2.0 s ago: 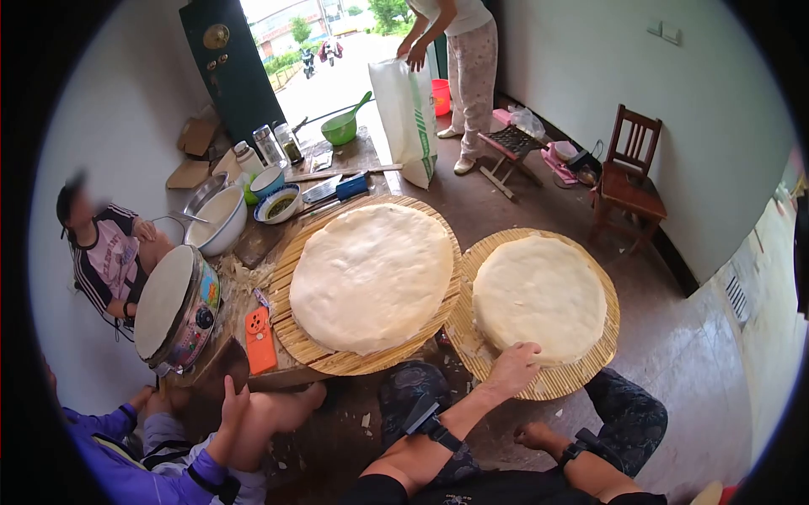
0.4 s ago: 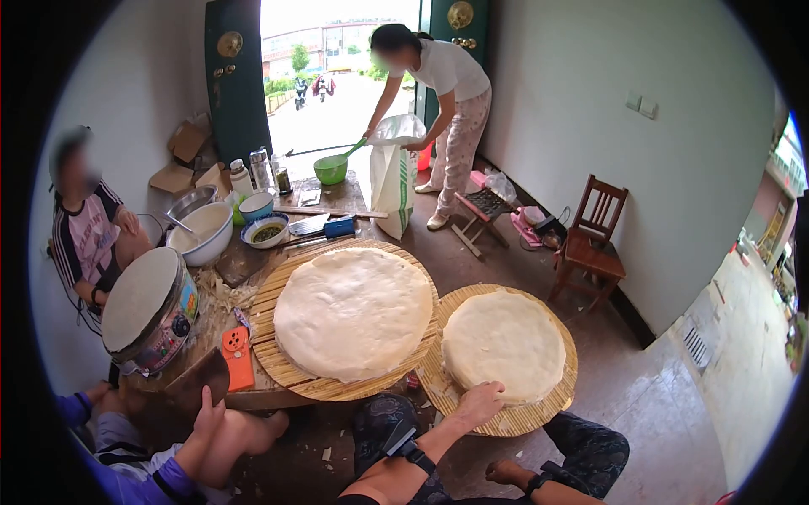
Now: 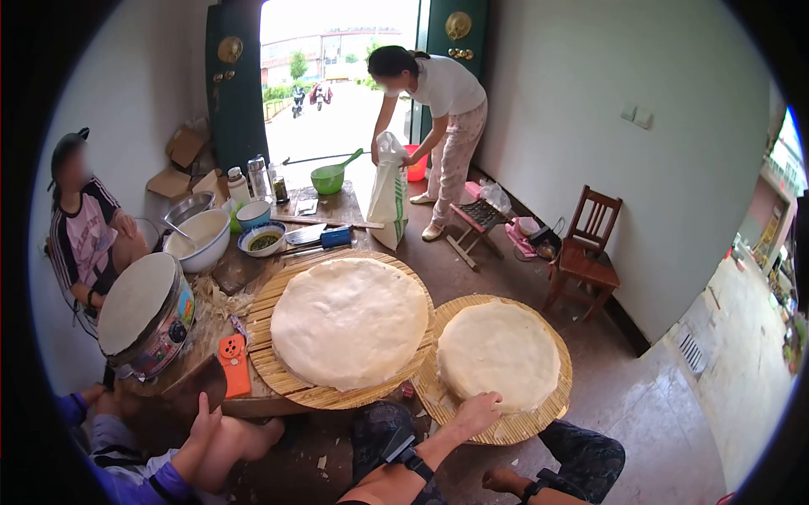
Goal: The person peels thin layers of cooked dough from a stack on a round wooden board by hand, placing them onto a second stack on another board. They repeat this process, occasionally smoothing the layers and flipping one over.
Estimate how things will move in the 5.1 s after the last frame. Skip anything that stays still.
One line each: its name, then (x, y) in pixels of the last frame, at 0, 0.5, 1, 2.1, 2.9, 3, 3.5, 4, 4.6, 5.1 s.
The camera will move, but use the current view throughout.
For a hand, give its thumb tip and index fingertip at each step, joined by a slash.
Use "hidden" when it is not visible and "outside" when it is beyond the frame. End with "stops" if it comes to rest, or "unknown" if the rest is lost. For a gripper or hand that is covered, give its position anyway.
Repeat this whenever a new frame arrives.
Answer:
left hand: (496, 410)/(496, 399) (504, 412)/(504, 401) (499, 411)/(500, 400) (501, 417)/(503, 407) (501, 419)/(503, 409) (502, 418)/(504, 409) (499, 418)/(500, 409) (481, 414)/(480, 409) (471, 383)/(466, 366) (464, 389)/(461, 380)

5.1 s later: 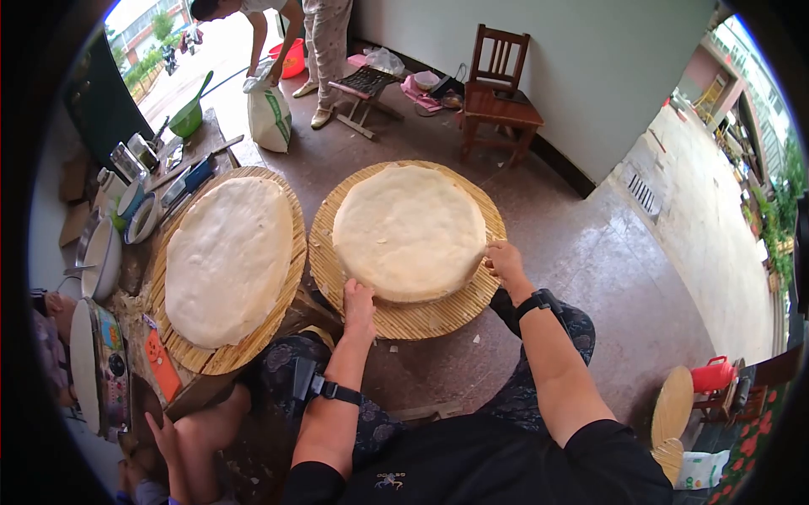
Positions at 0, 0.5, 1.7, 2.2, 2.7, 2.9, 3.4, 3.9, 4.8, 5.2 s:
left hand: (370, 287)/(366, 275) (368, 287)/(368, 272) (364, 288)/(361, 278) (377, 277)/(309, 239) (378, 272)/(318, 236) (369, 275)/(342, 249) (349, 284)/(347, 277) (349, 272)/(351, 265) stops
right hand: (486, 250)/(483, 248) (484, 250)/(484, 249) (432, 245)/(432, 203) (478, 219)/(498, 167) (496, 222)/(508, 187) (473, 253)/(470, 232) (458, 278)/(456, 264) stops

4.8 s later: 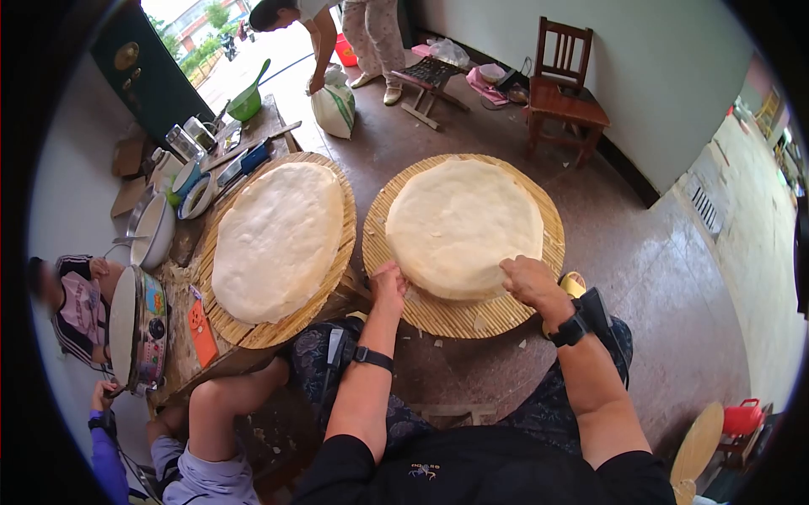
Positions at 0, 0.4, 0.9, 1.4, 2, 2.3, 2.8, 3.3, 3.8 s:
left hand: (399, 267)/(397, 258) (400, 267)/(396, 257) (399, 265)/(394, 258) (399, 264)/(394, 258) (398, 258)/(395, 254) (403, 255)/(400, 253) (397, 244)/(398, 241) (399, 244)/(398, 238) (404, 264)/(405, 257)

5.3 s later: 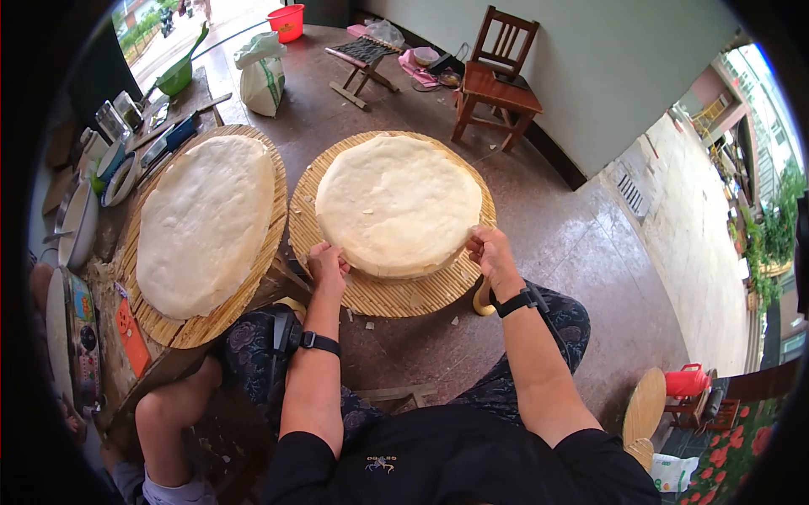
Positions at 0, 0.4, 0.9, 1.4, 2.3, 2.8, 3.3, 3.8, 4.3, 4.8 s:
thin round cooked dough sheet: (398, 203) (395, 201) (398, 193) (408, 186) (195, 227) (197, 225) (195, 225) (202, 215) stops
left hand: (339, 246)/(335, 240) (324, 244)/(325, 245) (329, 226)/(330, 231) (360, 194)/(353, 180) (151, 303)/(150, 292) (156, 301)/(155, 294) (159, 300)/(156, 295) (159, 298)/(158, 290) (155, 302)/(154, 299) (155, 280)/(141, 272)
right hand: (476, 228)/(474, 229) (467, 204)/(460, 200) (466, 216)/(465, 209) (467, 221)/(467, 208) (255, 191)/(252, 178) (250, 193)/(249, 184) (289, 205)/(293, 191) (354, 293)/(347, 285) (360, 302)/(353, 295) (353, 309)/(347, 302)

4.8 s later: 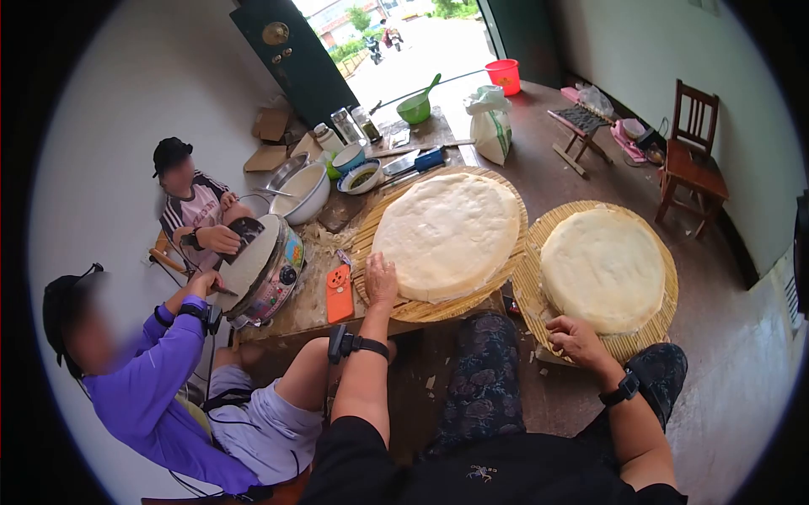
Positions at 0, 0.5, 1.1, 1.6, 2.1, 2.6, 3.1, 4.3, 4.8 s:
left hand: (391, 262)/(379, 251) (388, 261)/(379, 251) (516, 220)/(508, 203) (496, 212)/(493, 197) (563, 257)/(565, 237) (580, 305)/(581, 287) (572, 285)/(569, 271) (566, 273)/(557, 258) (569, 276)/(560, 260)
right hand: (552, 337)/(549, 331) (551, 337)/(548, 330) (564, 335)/(563, 326) (570, 339)/(569, 332) (596, 347)/(594, 338) (585, 353)/(585, 343) (594, 345)/(594, 337) (721, 426)/(727, 422) (725, 442)/(731, 440)

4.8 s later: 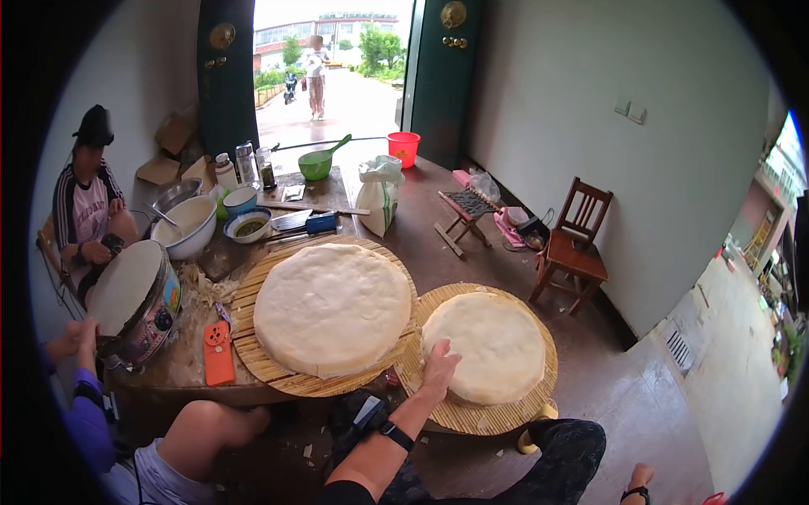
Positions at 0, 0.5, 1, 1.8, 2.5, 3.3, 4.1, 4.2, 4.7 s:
thin round cooked dough sheet: (484, 345) (484, 345) (484, 345) (484, 345) (483, 346) (484, 347) (491, 346) (491, 346) (495, 324)
left hand: (459, 355)/(448, 340) (453, 352)/(443, 337) (451, 354)/(441, 340) (450, 357)/(441, 341) (425, 361)/(430, 360) (431, 364)/(432, 357) (455, 361)/(448, 350) (456, 362)/(449, 349) (458, 342)/(451, 324)
right hand: (634, 468)/(640, 465) (642, 465)/(648, 461) (647, 482)/(655, 476) (597, 332)/(611, 294) (550, 365)/(550, 364) (540, 374)/(543, 372) (550, 360)/(549, 356) (551, 357)/(550, 352) (552, 346)/(553, 338)

